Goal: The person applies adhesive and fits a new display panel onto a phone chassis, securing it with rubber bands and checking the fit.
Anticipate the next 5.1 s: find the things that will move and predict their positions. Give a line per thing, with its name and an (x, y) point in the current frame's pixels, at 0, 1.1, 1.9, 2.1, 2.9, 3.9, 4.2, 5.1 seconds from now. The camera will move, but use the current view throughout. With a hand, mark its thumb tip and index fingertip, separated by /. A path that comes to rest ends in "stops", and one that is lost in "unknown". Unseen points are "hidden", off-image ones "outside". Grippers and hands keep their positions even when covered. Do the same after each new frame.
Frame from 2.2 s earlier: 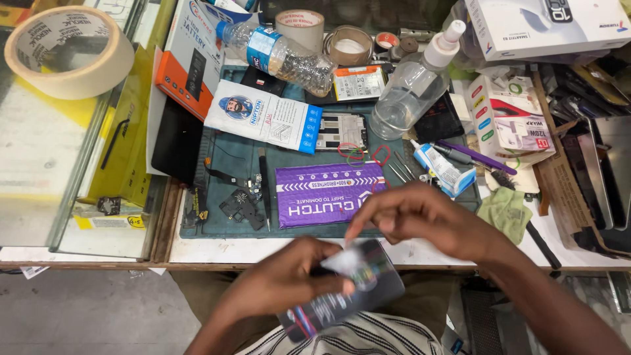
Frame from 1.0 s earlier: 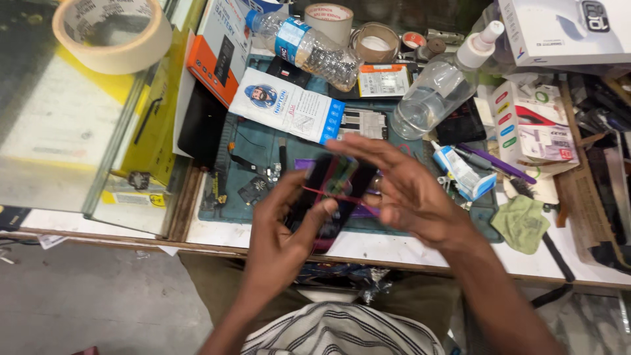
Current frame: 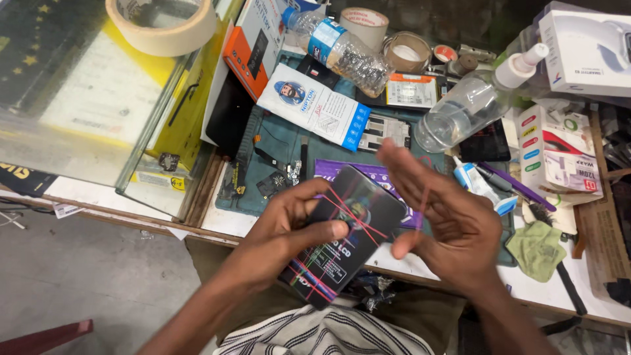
phone display assembly wrapped in rubber bands: (341, 237) (345, 254) (332, 227) (361, 230) (324, 246) (353, 243) (367, 292) (406, 248)
red rubber band: (414, 215) (363, 231) hidden hidden hidden hidden hidden hidden
red rubber band: (396, 155) (396, 155) (407, 160) (402, 179) (416, 227) (454, 221) (408, 227) (400, 261)
left hand: (343, 229)/(353, 198) (350, 247)/(352, 226) (327, 218)/(342, 196) (354, 219)/(369, 204) (297, 221)/(346, 240) (336, 217)/(397, 234) (370, 286)/(379, 243) (373, 256)/(383, 194)
right hand: (394, 244)/(409, 160) (414, 210)/(414, 179) (413, 174)/(415, 173) (414, 202)/(416, 200) (460, 211)/(449, 217) (484, 232)/(471, 192) (457, 210)/(424, 165) (425, 270)/(412, 279)

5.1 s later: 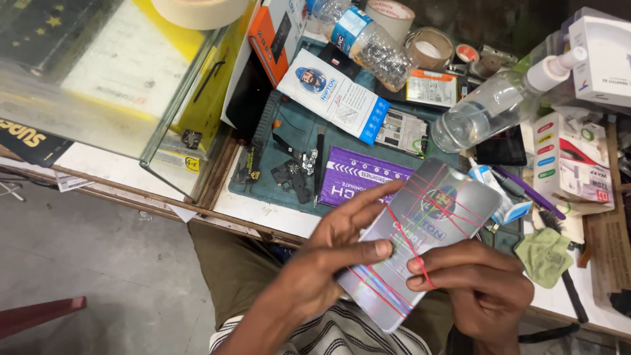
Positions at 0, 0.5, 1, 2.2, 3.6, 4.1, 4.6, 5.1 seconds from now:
phone display assembly wrapped in rubber bands: (418, 245) (421, 269) (431, 243) (438, 287) (418, 265) (418, 266) (377, 192) (405, 204)
red rubber band: (414, 256) (405, 276) (403, 259) (449, 251) (429, 263) (422, 263) hidden hidden
left hand: (387, 250)/(397, 188) (400, 263)/(410, 247) (397, 234)/(402, 219) (416, 294)/(436, 269) (401, 253)/(402, 241) (414, 242)/(402, 243) (373, 218)/(363, 195) (396, 263)/(383, 212)
right hand: (434, 268)/(421, 276) (434, 290)/(412, 294) (431, 273)/(414, 282) (455, 226)/(414, 176) (422, 280)/(426, 259) (424, 274)/(416, 238) (443, 220)/(436, 180) (425, 217)/(420, 192)

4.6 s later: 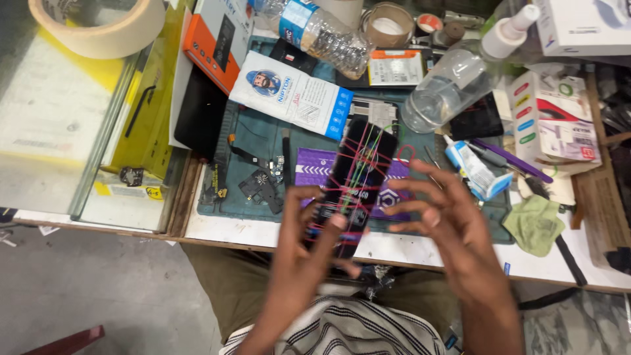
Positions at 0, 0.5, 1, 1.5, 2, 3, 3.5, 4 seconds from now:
phone display assembly wrapped in rubber bands: (352, 189) (391, 191) (373, 208) (363, 213) (369, 202) (364, 190) (358, 191) (359, 183)
left hand: (349, 220)/(338, 194) (379, 263)/(358, 212) (348, 216)/(345, 197) (355, 239)/(328, 210) (347, 269)/(344, 235) (340, 257)/(345, 243) (265, 216)/(257, 198) (240, 151)/(235, 143)
right hand: (422, 212)/(414, 167) (411, 204)/(405, 177) (414, 212)/(397, 185) (373, 265)/(389, 190) (383, 240)/(391, 177) (376, 228)/(381, 169) (379, 224)/(388, 171) (391, 209)/(401, 180)

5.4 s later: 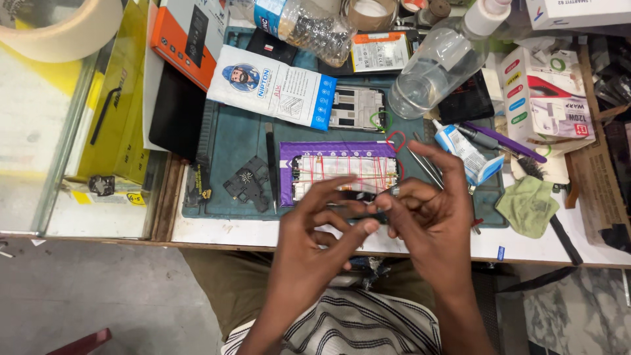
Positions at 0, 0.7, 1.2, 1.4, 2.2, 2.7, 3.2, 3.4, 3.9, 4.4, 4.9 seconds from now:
flex cable with small circuit board: (363, 202) (360, 208) (361, 207) (363, 211) (376, 214) (385, 129) (346, 90) (388, 107) (437, 171) (447, 169) (430, 177)
white and blue Nipton packet: (271, 87) (271, 87) (271, 87) (271, 87) (271, 87) (271, 87) (273, 75) (273, 76) (265, 42) (264, 47) (264, 47)
silver and black phone chassis: (353, 107) (353, 107) (353, 107) (353, 107) (353, 107) (353, 107) (353, 107) (353, 107) (353, 107) (347, 95) (341, 94)
left hand: (372, 227)/(355, 184) (366, 220)/(364, 205) (366, 216)/(362, 203) (368, 218)/(360, 216) (366, 203)/(363, 190) (315, 175)/(303, 152) (289, 111)/(277, 42) (272, 90)/(258, 39) (284, 66)/(272, 62) (319, 137)/(327, 64) (318, 150)/(323, 71)
right hand: (382, 199)/(413, 148) (367, 212)/(381, 201) (369, 210)/(373, 200) (386, 202)/(377, 186) (386, 206)/(385, 186) (399, 142)/(417, 115) (363, 86)/(365, 77) (397, 102)/(390, 93) (458, 174)/(457, 163) (451, 181)/(462, 161) (451, 181)/(454, 167)

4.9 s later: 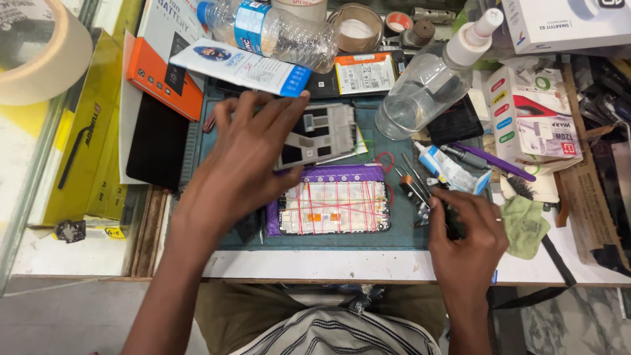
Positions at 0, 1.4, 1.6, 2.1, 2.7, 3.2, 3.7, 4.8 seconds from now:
flex cable with small circuit board: (418, 195) hidden hidden hidden (400, 208) stops
silver and black phone chassis: (311, 136) (351, 203) (340, 227) (381, 275) (307, 191) (332, 173) (337, 171) (355, 204)
left hand: (300, 173)/(301, 93) (377, 275)/(352, 178) (327, 231)/(366, 215) (331, 278)/(382, 245) (221, 195)/(302, 167) (337, 187)/(283, 125) (326, 189)/(325, 151) (371, 272)/(280, 121)
right hand: (438, 201)/(442, 188) (360, 269)/(374, 236) (375, 256)/(384, 236) (446, 326)/(444, 250) (429, 289)/(419, 210) (360, 241)/(363, 203) (406, 233)/(374, 193) (398, 234)/(360, 218)

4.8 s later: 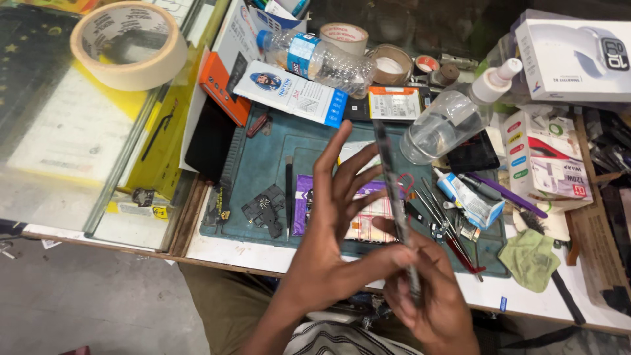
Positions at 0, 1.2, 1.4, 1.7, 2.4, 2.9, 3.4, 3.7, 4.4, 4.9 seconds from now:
silver and black phone chassis: (396, 207) (432, 289) (432, 288) (441, 272) (412, 233) (377, 208) (372, 200) (368, 204) (391, 217) (373, 236)
left hand: (416, 252)/(344, 135) (444, 290)/(415, 206) (443, 290)/(416, 203) (421, 263)/(405, 178) (381, 207)/(391, 157) (357, 192)/(347, 139) (353, 188)/(348, 144) (354, 194)/(358, 151) (382, 244)/(383, 178) (342, 214)/(360, 157)
right hand: (418, 250)/(383, 234) (482, 246)/(474, 205) (482, 242)/(477, 206) (493, 233)/(494, 192) (472, 200)/(461, 168) (409, 256)/(416, 181) (390, 277)/(400, 189) (361, 287)/(389, 188) (386, 294)/(393, 196) (353, 293)/(403, 205)

